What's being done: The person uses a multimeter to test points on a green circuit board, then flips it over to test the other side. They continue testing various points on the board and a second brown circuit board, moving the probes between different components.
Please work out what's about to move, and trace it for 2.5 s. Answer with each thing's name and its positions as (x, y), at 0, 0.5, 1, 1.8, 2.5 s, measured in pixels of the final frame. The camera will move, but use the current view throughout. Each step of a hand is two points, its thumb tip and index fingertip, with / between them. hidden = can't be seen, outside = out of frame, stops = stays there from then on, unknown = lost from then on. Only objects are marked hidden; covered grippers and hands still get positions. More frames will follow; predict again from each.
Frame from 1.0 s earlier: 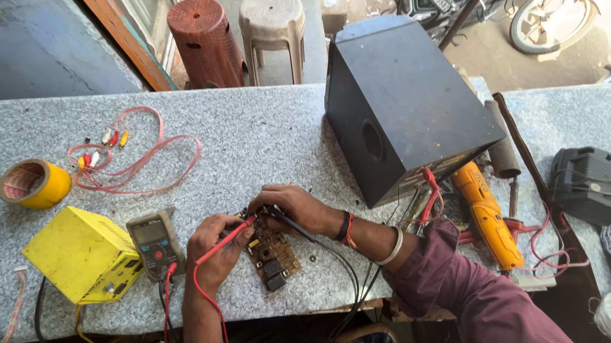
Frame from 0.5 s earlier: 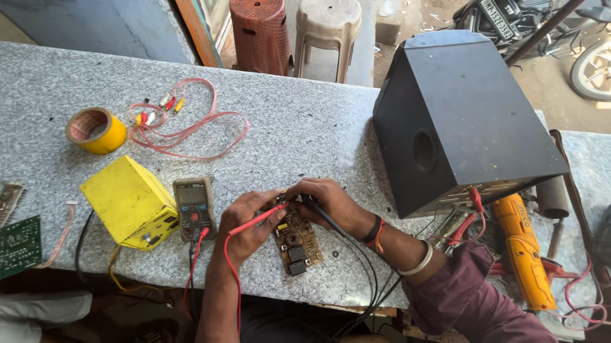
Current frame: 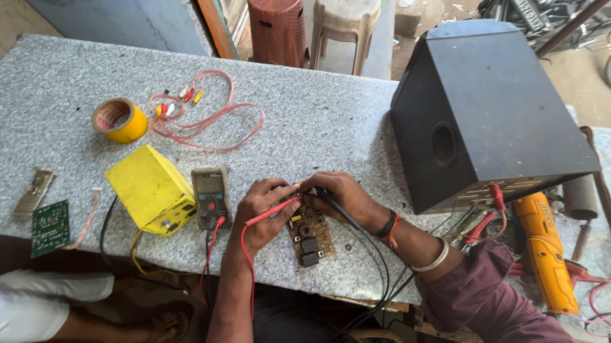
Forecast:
red multimeter probe: (272, 211) (270, 212) (256, 212) (250, 212) (260, 219)
black multimeter probe: (337, 208) (334, 208) (321, 207) (318, 208) (320, 216)
left hand: (298, 204)/(295, 186) (295, 204)/(290, 181) (278, 202)/(279, 187) (273, 201)/(272, 187) (282, 212)/(283, 195)
right hand: (310, 200)/(301, 188) (305, 202)/(299, 190) (300, 198)/(294, 181) (297, 199)/(293, 182) (296, 203)/(290, 189)

